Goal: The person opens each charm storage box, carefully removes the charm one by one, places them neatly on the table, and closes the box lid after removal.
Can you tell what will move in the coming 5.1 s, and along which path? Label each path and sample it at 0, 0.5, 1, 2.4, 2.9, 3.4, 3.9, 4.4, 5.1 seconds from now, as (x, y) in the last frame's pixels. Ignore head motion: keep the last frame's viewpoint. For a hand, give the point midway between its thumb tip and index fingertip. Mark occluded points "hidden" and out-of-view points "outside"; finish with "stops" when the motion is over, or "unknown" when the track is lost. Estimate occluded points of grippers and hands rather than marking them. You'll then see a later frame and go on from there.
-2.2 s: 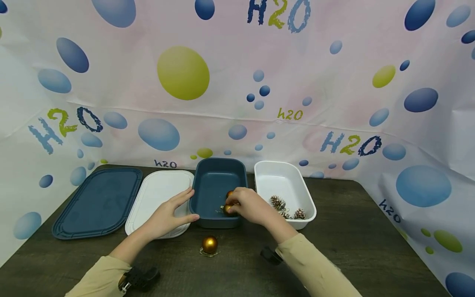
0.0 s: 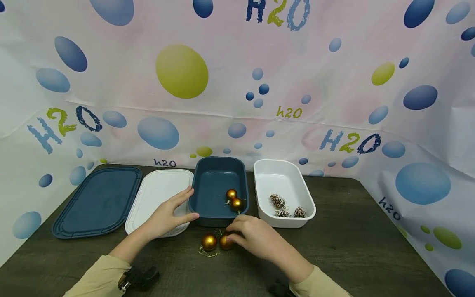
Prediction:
gold ball ornament: (232, 195) (232, 195) (231, 196) hidden (237, 213) (242, 231) (242, 235) stops
right hand: (226, 236) (234, 198) (228, 190) unknown

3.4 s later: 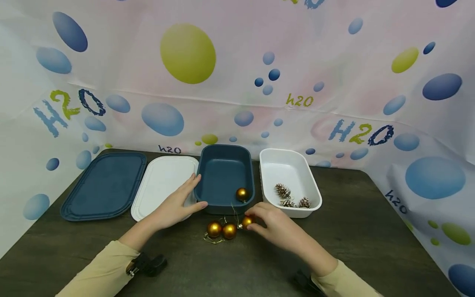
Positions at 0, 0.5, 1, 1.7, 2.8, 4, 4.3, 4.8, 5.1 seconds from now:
gold ball ornament: (242, 195) (242, 195) (242, 195) (242, 195) (241, 193) (261, 219) (262, 224) (262, 227) (262, 228)
right hand: (246, 222) (245, 226) (246, 227) (245, 201) (236, 193) (259, 223) (261, 226) stops

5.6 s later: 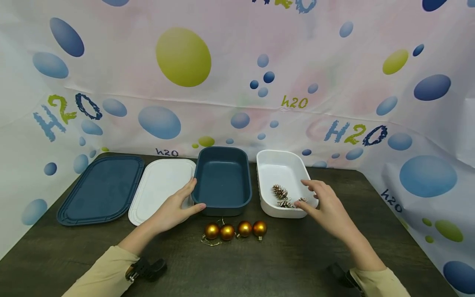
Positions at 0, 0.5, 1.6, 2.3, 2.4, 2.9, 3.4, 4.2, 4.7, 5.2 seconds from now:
frosted pine cone: (279, 192) (279, 192) (279, 192) (279, 192) (279, 192) (282, 193) (284, 195) (275, 188) (232, 229) (214, 247)
right hand: (298, 195) (309, 193) stops

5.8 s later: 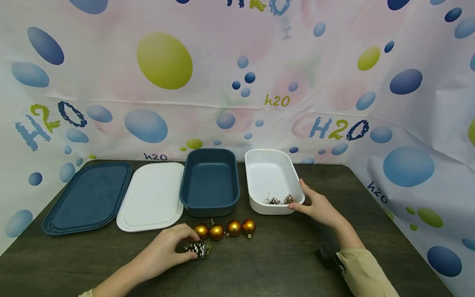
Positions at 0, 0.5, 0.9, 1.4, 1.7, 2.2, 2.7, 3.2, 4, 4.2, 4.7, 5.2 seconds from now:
frosted pine cone: (273, 201) (273, 201) (273, 201) (273, 201) (273, 201) (273, 201) (275, 201) (275, 200) (279, 198) (277, 194) (270, 189) (252, 204)
left hand: (199, 251) (198, 250) (204, 233) (247, 196) (261, 183) (279, 191) (281, 198) (278, 203) (281, 197) (279, 193) (272, 189) (254, 205)

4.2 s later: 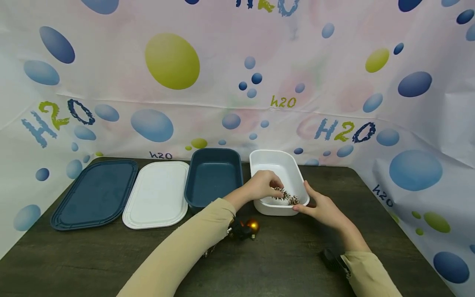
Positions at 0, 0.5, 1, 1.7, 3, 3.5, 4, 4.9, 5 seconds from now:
frosted pine cone: (281, 195) (275, 190) (256, 205) (234, 230) (226, 248) (228, 249) (231, 247) stops
left hand: (283, 194) (277, 190) (259, 206) (237, 228) (231, 252) (231, 251) (235, 241) (268, 202) (270, 201)

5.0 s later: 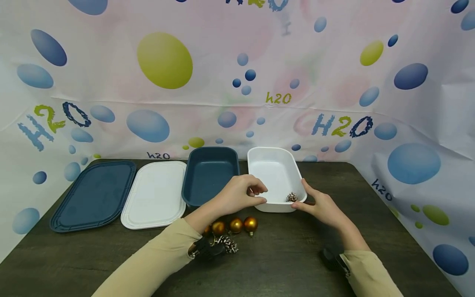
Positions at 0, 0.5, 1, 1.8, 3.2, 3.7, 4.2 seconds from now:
left hand: (266, 198) (274, 196) (281, 194) (290, 191) (289, 200) stops

